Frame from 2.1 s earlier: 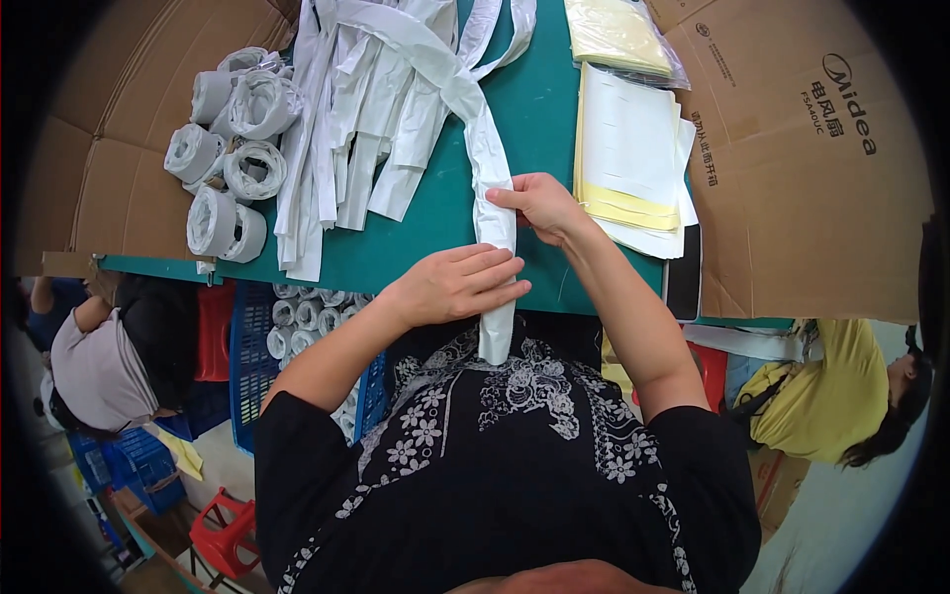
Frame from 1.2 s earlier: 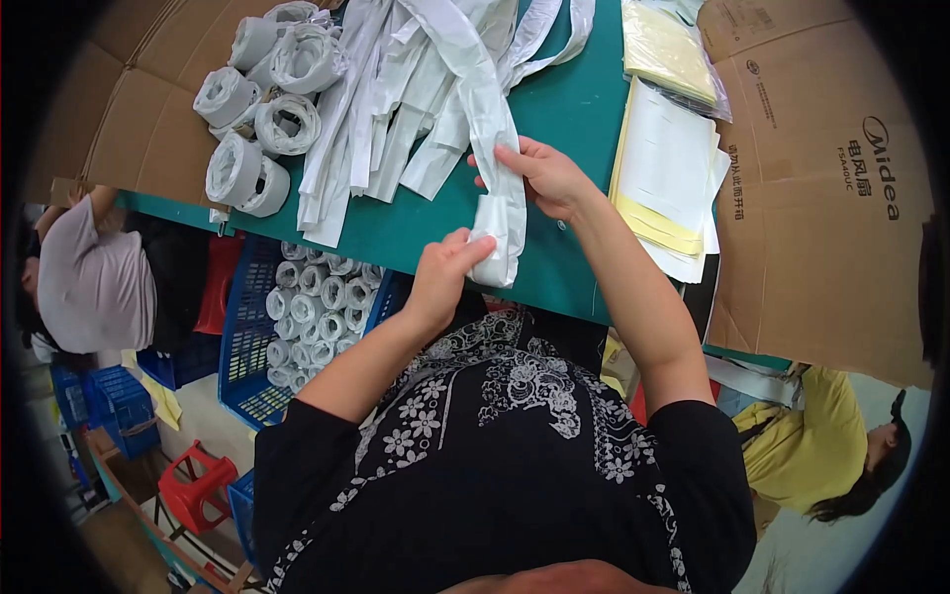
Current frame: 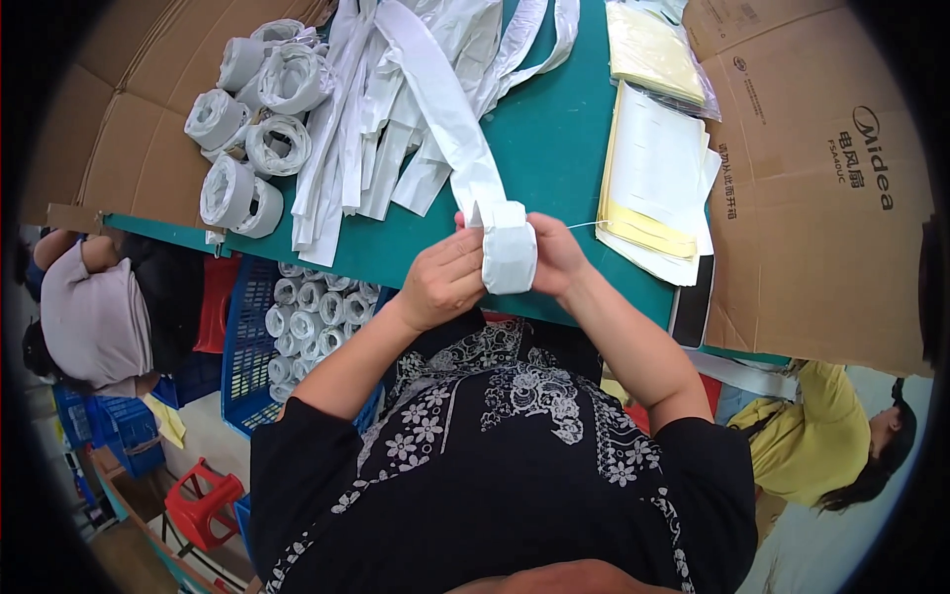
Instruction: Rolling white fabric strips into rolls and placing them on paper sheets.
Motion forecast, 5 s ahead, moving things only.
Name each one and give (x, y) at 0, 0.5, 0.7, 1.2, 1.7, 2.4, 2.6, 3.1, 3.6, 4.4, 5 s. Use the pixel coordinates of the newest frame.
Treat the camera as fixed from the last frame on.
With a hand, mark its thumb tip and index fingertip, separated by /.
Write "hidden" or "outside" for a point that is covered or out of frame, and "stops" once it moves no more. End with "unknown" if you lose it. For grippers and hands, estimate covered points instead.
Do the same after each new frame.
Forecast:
white wrapped strap: (490, 215) (472, 201) (481, 211) (465, 215) (501, 218) (541, 228) (568, 224) (660, 243) (734, 243) (702, 131) (669, 188)
left hand: (492, 274)/(501, 257) (448, 207)/(462, 212) (484, 268)/(468, 220) (469, 239)/(467, 239) (480, 262)/(489, 236) (526, 246)/(533, 228) (564, 263)/(566, 242) (642, 280)/(654, 246) (654, 224)/(648, 209) (641, 232)/(640, 229) (420, 84)/(434, 83)
right hand: (508, 216)/(470, 213) (476, 200)/(460, 201) (483, 201)/(467, 201) (477, 225)/(458, 175) (496, 208)/(482, 184) (549, 232)/(532, 217) (596, 233)/(596, 206) (674, 273)/(659, 259) (752, 277)/(747, 247) (742, 156)/(722, 137) (677, 198)/(664, 189)

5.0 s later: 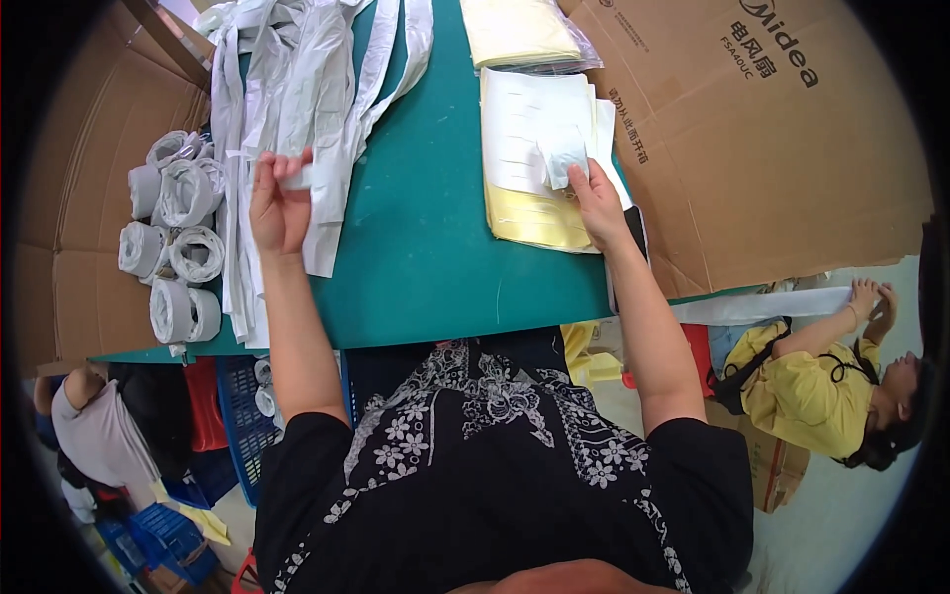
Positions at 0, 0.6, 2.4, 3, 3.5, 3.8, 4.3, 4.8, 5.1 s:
white wrapped strap: (563, 157) (464, 188) (397, 197) (419, 259) (428, 286) (410, 272) (349, 260) (121, 206) (115, 217)
white wrapped strap: hidden hidden hidden hidden hidden hidden (277, 160) (277, 160) (305, 132)
small white paper strip: (300, 177) (440, 236) (402, 204) (426, 284) (425, 287) (406, 269) hidden hidden hidden
left hand: (275, 164)/(284, 159) (466, 226)/(446, 243) (409, 240)/(394, 226) (417, 296)/(427, 288) (415, 317)/(422, 289) (402, 295)/(401, 275) (333, 270)/(330, 237) (111, 196)/(96, 210) (221, 185)/(225, 182)
right hand: (572, 164)/(559, 160) (466, 237)/(478, 211) (422, 257)/(419, 224) (437, 281)/(436, 271) (422, 266)/(432, 277) (405, 255)/(413, 269) (376, 255)/(367, 231) (359, 176)/(375, 175) (353, 166)/(370, 175)

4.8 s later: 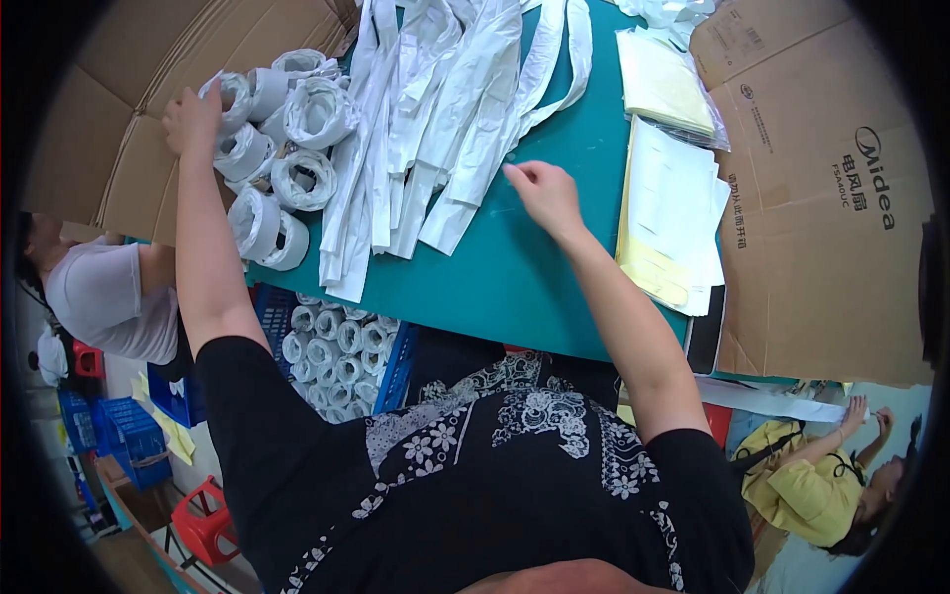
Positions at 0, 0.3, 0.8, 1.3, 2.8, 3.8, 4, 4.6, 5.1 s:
white wrapped strap: (493, 116) (507, 113) (571, 183) (600, 224) (611, 163) (619, 281) (619, 312) (581, 353) (588, 336)
left hand: (220, 86)/(195, 94) (369, 123)/(369, 121) (549, 291)/(553, 295) (548, 319)/(578, 318) (542, 338)/(562, 337) (554, 319)/(562, 331) (559, 315)/(567, 333) (552, 299)/(564, 327) (534, 351)/(552, 338)
right hand: (506, 171)/(515, 175) (496, 158)/(507, 173) (546, 159)/(530, 168) (568, 177)/(536, 183) (592, 8)/(590, 8) (579, 271)/(567, 259) (586, 300)/(572, 280) (557, 331)/(558, 324) (564, 317)/(545, 308)

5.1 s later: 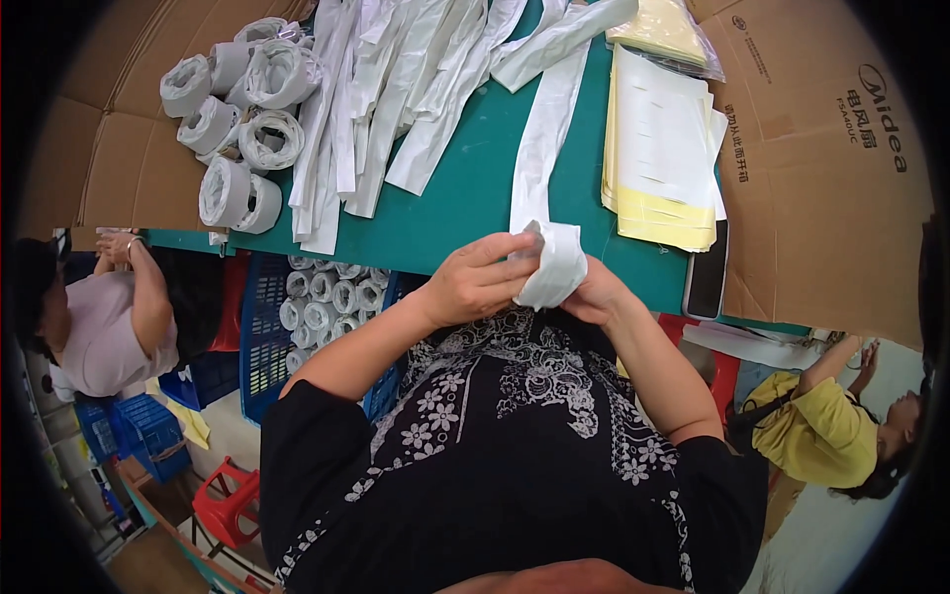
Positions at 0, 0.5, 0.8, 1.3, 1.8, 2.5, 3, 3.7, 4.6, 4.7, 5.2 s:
white wrapped strap: (546, 255) (534, 243) (542, 216) (536, 230) (539, 225) (580, 213) (587, 250) (752, 246) (677, 166) (644, 162) (597, 168)
small white paper strip: hidden hidden hidden hidden hidden hidden hidden hidden (568, 107) (610, 178) (576, 208)
left hand: (515, 290)/(533, 275) (523, 224)/(533, 238) (537, 266)/(539, 240) (530, 216)/(532, 243) (533, 259)/(536, 245) (570, 250)/(570, 232) (590, 190)/(610, 196) (667, 195)/(659, 184) (539, 126)/(542, 126) (599, 185)/(593, 188) (579, 214)/(553, 224)
right hand: (547, 252)/(526, 244) (541, 235)/(530, 228) (536, 244)/(520, 239) (541, 222)/(528, 221) (554, 202)/(547, 170) (609, 237)/(609, 214) (602, 287)/(592, 251) (758, 277)/(756, 250) (671, 186)/(670, 175) (648, 187)/(647, 176) (602, 206)/(597, 188)

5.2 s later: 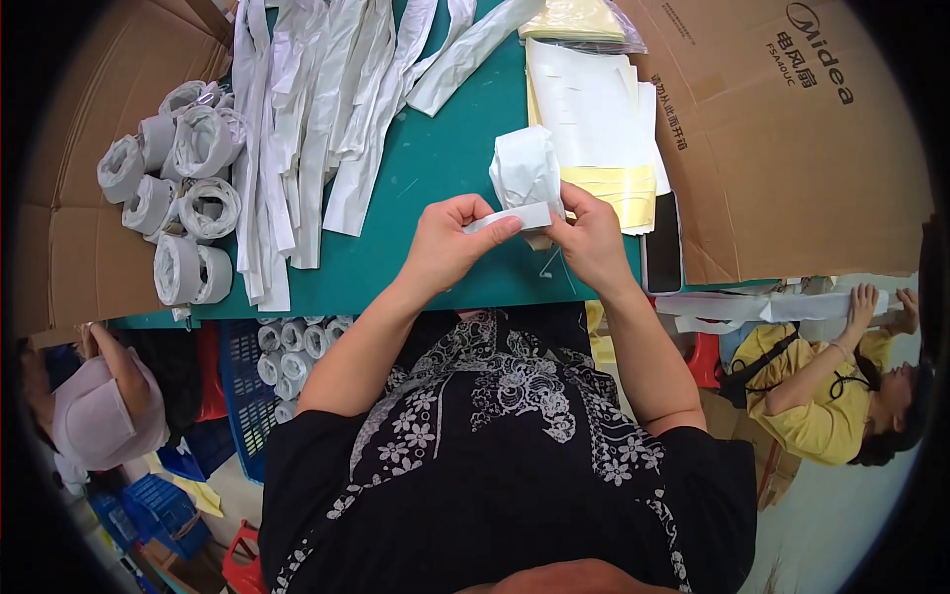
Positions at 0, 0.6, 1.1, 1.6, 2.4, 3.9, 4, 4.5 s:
white wrapped strap: (525, 172) (517, 178) (509, 166) (458, 208) (458, 204) (483, 239) (479, 239) (470, 237)
small white paper strip: (512, 218) (471, 206) (478, 209) (487, 212) (470, 207) (490, 250) (491, 251) (474, 228)
left hand: (515, 224)/(492, 239) (492, 195)/(459, 192) (499, 224)/(497, 199) (487, 265)/(481, 192) (477, 267)/(486, 202) (491, 271)/(495, 229) (493, 270)/(497, 239) (457, 258)/(474, 228)
right hand: (537, 210)/(530, 192) (520, 211)/(516, 185) (526, 213)/(526, 184) (493, 259)/(500, 174) (480, 260)/(504, 135) (505, 249)/(468, 207) (503, 245)/(465, 210) (475, 203)/(459, 204)

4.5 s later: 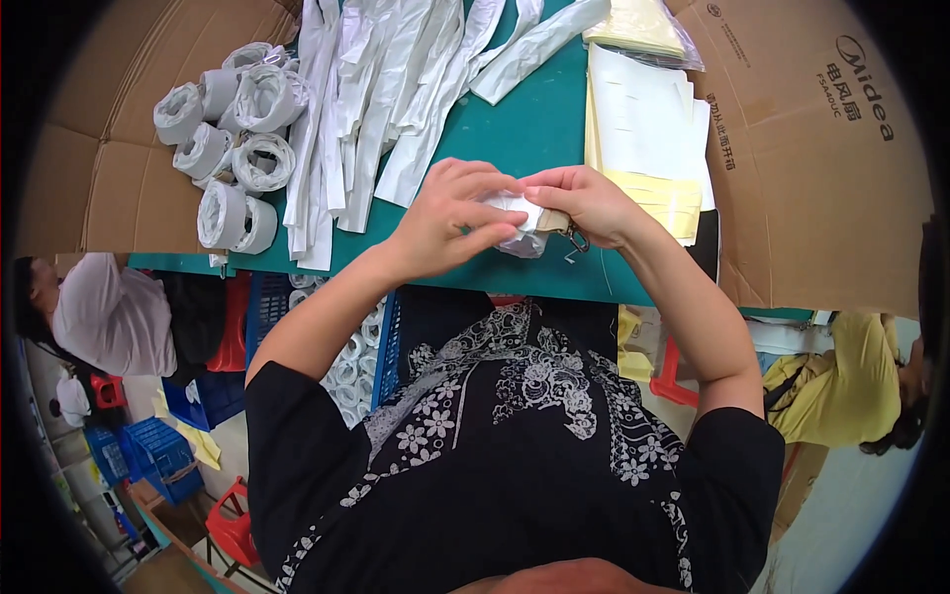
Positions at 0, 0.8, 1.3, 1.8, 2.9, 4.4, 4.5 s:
white wrapped strap: (520, 223) (296, 157) (277, 176) (272, 184) stops
white wrapped strap: (540, 45) (540, 45) (547, 24) (534, 37) (500, 153) (506, 35) (510, 42)
left hand: (505, 239)/(526, 213) (263, 143)/(256, 130) (260, 158)/(249, 156) (479, 124)/(461, 110) (483, 258)/(509, 249) (460, 284)/(488, 278) (484, 224)/(505, 223)
right hand: (529, 192)/(513, 191) (505, 191)/(503, 166) (499, 73)/(522, 83) (518, 86)/(517, 90) (507, 131)/(489, 134) outside outside

